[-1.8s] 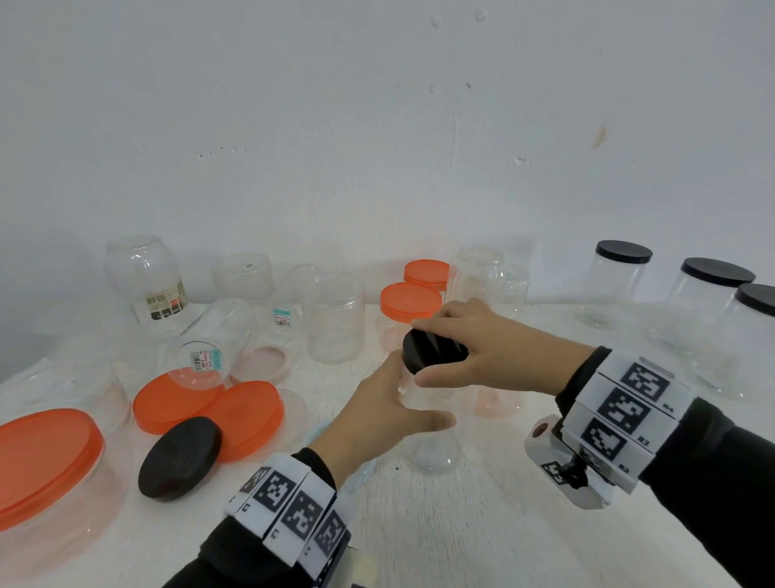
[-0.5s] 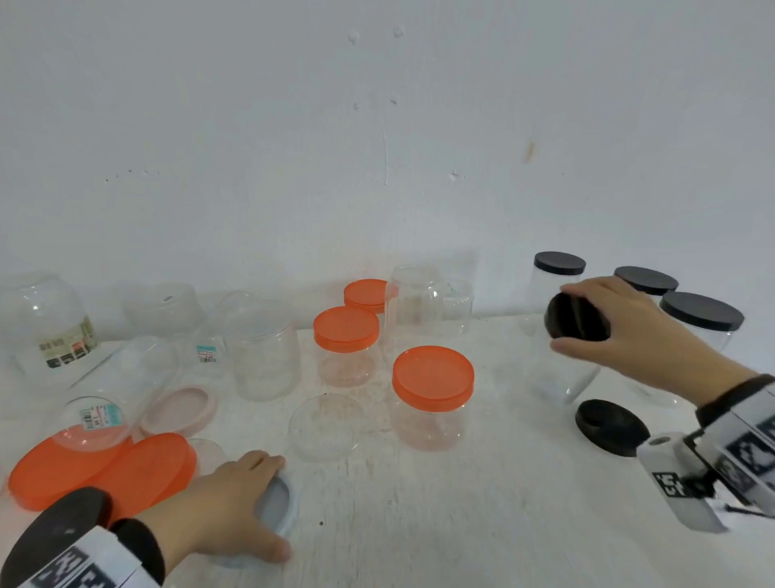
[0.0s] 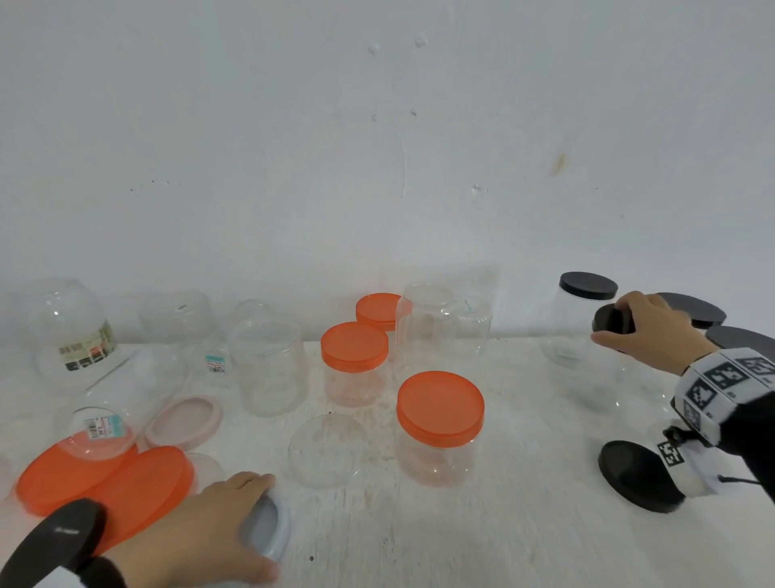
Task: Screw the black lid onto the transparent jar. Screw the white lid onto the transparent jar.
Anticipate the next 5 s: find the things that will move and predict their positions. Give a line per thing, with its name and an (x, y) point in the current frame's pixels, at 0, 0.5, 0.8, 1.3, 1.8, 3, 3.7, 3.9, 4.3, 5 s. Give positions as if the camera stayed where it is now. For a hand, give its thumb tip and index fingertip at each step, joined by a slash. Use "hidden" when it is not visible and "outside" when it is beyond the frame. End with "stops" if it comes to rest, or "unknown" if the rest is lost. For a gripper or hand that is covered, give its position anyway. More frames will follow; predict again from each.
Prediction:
tall transparent jar: (598, 371) hidden hidden hidden (588, 405) stops
white lid: (263, 530) (267, 481) (287, 462) (278, 470) (256, 434) (197, 386) (228, 424) (258, 419) (320, 419) (296, 423)
transparent jar with beige label: (425, 329) (425, 329) (420, 331) (443, 326) (420, 313) (285, 453) (307, 494) (307, 497) (306, 502) (296, 506)
left hand: (287, 558)/(276, 452) (304, 490)/(278, 415) (323, 469)/(291, 397) (315, 476)/(289, 402) (270, 412)/(267, 370) (208, 351)/(226, 333) (265, 397)/(258, 368) (298, 414)/(288, 385) (351, 446)/(336, 358) (289, 515)/(272, 382)
right hand: (595, 338)/(618, 315) (515, 312)/(540, 295) (406, 319)/(410, 280) (439, 339)/(440, 280) (436, 330)/(477, 274) (303, 538)/(322, 459) (316, 575)/(322, 439) (309, 549)/(329, 421) (305, 534)/(327, 410) (315, 480)/(334, 360)

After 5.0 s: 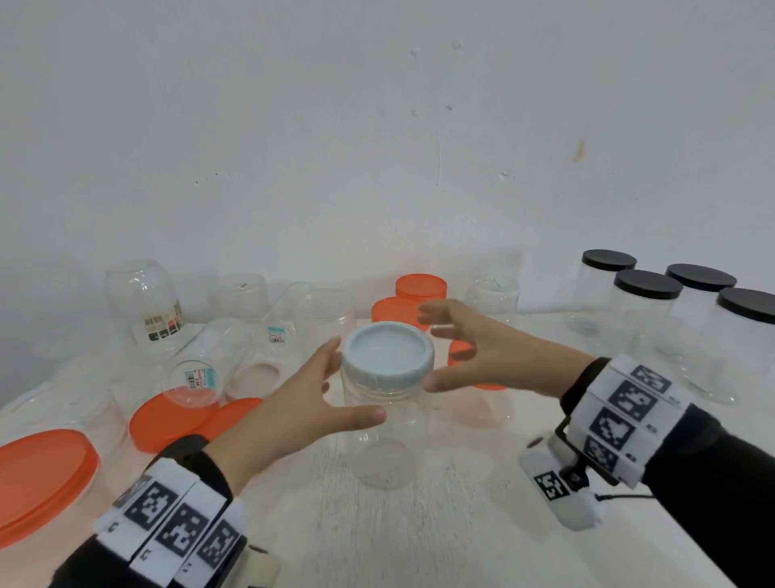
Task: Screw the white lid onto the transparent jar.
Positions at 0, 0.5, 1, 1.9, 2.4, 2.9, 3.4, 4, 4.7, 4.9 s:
white lid: (387, 353) (387, 351) (386, 353) (388, 356) (387, 358) (386, 361) (387, 359) (392, 365) (325, 178) (344, 204)
transparent jar with beige label: (386, 423) (388, 421) (388, 422) (389, 423) (389, 423) (387, 425) (388, 424) (398, 417) (351, 222) (358, 248)
left hand: (391, 419)/(350, 333) (406, 426)/(380, 345) (403, 425)/(378, 347) (405, 426)/(381, 348) (404, 425)/(381, 349) (408, 424)/(384, 352) (411, 424)/(382, 348) (404, 440)/(373, 330) (362, 208)/(312, 187) (370, 236)/(322, 208)
right hand: (414, 388)/(409, 308) (382, 387)/(349, 322) (394, 392)/(341, 334) (363, 387)/(344, 337) (371, 389)/(345, 330) (360, 381)/(348, 326) (358, 377)/(354, 325) (486, 313)/(476, 287) (484, 301)/(497, 285) (480, 303)/(496, 286)

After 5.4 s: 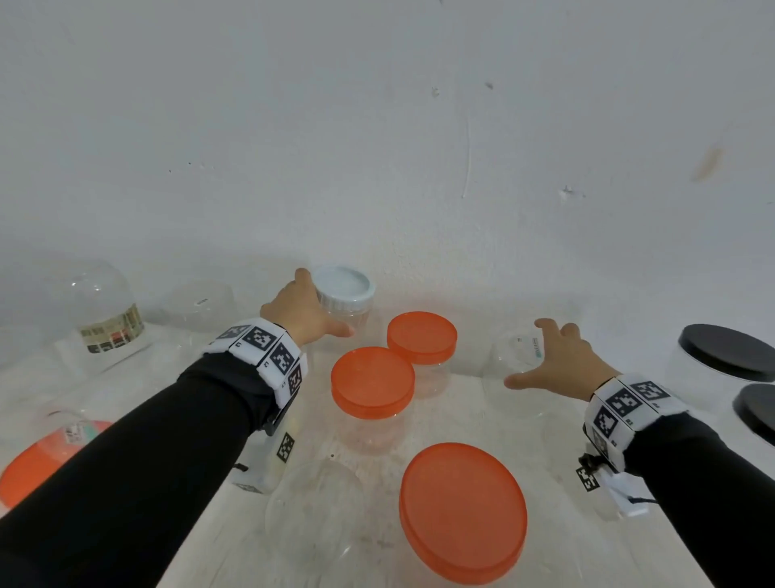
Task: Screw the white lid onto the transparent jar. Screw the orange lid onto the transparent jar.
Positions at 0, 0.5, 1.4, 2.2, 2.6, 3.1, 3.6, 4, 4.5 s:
white lid: (340, 286) (323, 284) (315, 287) stops
transparent jar with beige label: (343, 325) (326, 328) (319, 334) stops
orange lid: (79, 538) (79, 538) (79, 538) (98, 525) (110, 527) outside outside outside outside
short wide transparent jar: (521, 365) (526, 368) (545, 416) (289, 546) outside outside outside outside outside
left hand: (354, 331)/(311, 288) (336, 323)/(292, 286) (192, 548)/(201, 458) (154, 536)/(162, 447) (175, 525)/(184, 436) (177, 567)/(229, 440) outside/(298, 485) outside/(292, 502) outside/(237, 481)
right hand: (504, 385)/(537, 323) (518, 398)/(558, 320) (536, 460)/(593, 357) outside/(332, 488) outside/(322, 530) outside/(330, 539) outside/(298, 547) outside/(300, 549) outside/(304, 495)

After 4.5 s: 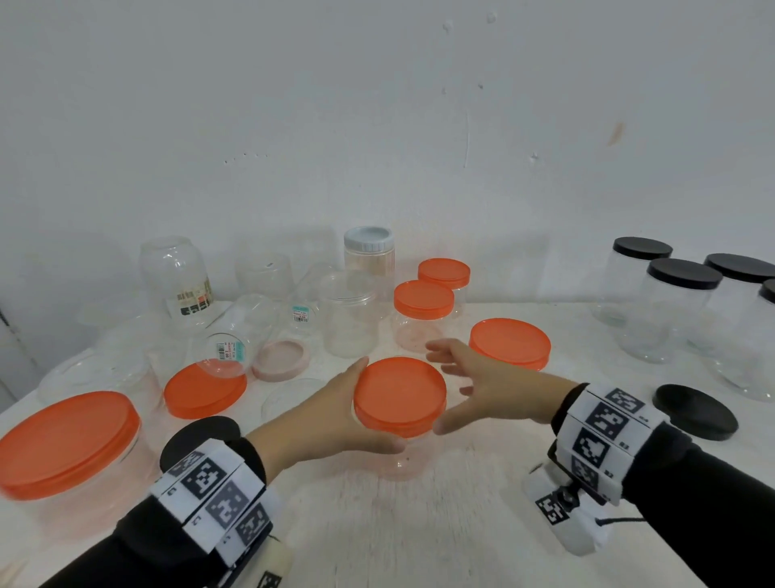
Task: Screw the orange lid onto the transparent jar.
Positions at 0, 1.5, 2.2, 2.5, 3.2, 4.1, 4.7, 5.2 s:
left hand: (407, 447)/(368, 351) (398, 451)/(387, 374) (399, 452)/(387, 375) (400, 452)/(386, 373) (399, 452)/(388, 372) (399, 451)/(386, 368) (399, 453)/(386, 370) (400, 456)/(389, 375)
right hand: (426, 430)/(421, 344) (383, 437)/(368, 355) (380, 426)/(371, 360) (382, 432)/(362, 355) (377, 423)/(360, 366) (383, 433)/(354, 364) (382, 437)/(359, 363) (389, 430)/(363, 359)

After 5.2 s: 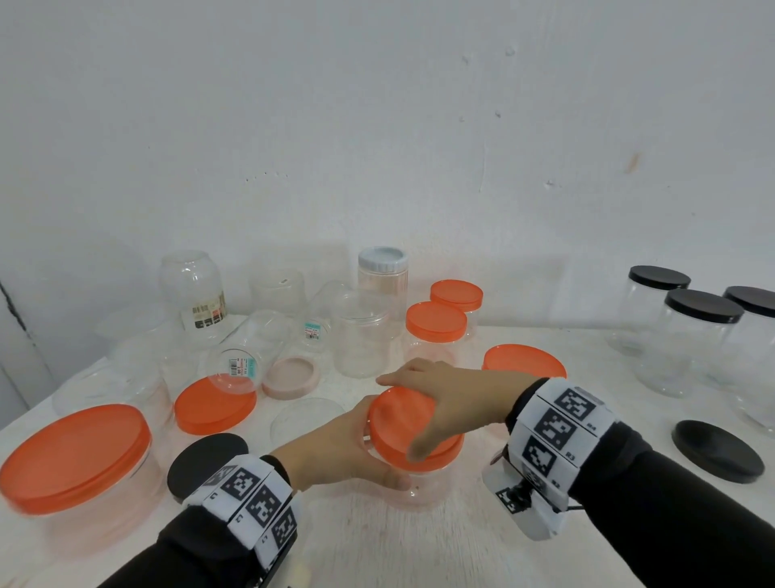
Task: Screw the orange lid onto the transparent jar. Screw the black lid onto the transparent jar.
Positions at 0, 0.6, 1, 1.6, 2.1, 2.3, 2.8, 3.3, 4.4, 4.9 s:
orange lid: (414, 427) (415, 429) (413, 428) (442, 407) (548, 280) (544, 308) (537, 320) stops
short wide transparent jar: (413, 476) (413, 479) (412, 478) (490, 379) (539, 315) (538, 341) (533, 348) (538, 348) (538, 348) hidden
black lid: (718, 451) (718, 451) (718, 451) (718, 451) (718, 451) (718, 451) hidden hidden (656, 407) (521, 345)
tall transparent jar with teal sticker: (249, 352) (249, 352) (249, 352) (249, 352) (249, 352) (248, 343) (251, 330) (381, 333) (473, 408) (478, 424)
left hand: (411, 485)/(401, 398) (412, 486)/(402, 398) (412, 488)/(402, 398) (339, 376)/(339, 333) (292, 341)/(251, 321) (286, 352)/(245, 321) (291, 309)/(237, 300) (410, 321)/(390, 322) (493, 450)/(471, 380) (503, 439)/(469, 352)
right hand: (401, 457)/(375, 381) (398, 465)/(383, 381) (383, 456)/(393, 381) (412, 439)/(410, 359) (521, 301)/(535, 256) (519, 331)/(529, 288) (512, 336)/(520, 307) (585, 383)/(589, 332) (622, 420)/(604, 379) (489, 366)/(460, 310)

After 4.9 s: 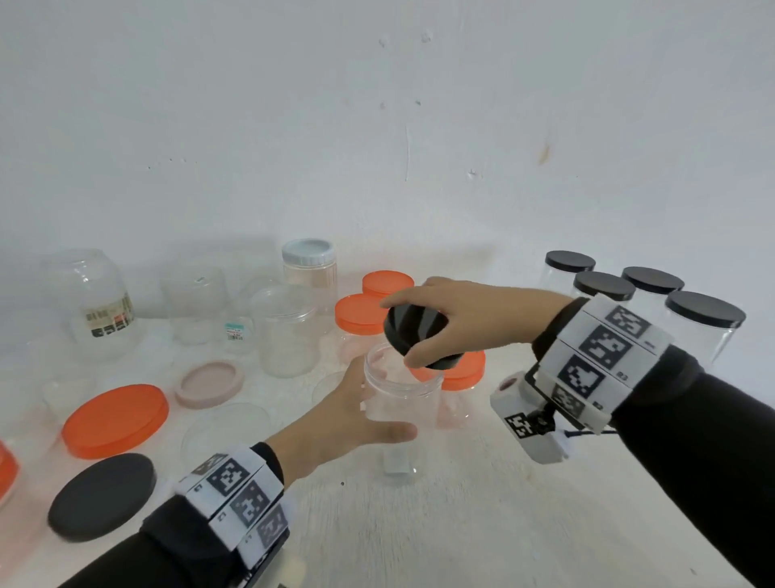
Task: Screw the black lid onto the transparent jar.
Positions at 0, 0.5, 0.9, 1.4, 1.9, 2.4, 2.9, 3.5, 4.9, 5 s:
black lid: (423, 336) (399, 361) (398, 361) (394, 362) stops
right hand: (400, 358)/(373, 303) (399, 391)/(348, 341) (394, 393)/(350, 341) (357, 386)/(379, 348) (357, 390)/(388, 349) (370, 392)/(367, 348) (371, 390)/(370, 345) (364, 386)/(384, 345) (363, 385)/(361, 341) (368, 388)/(360, 340)

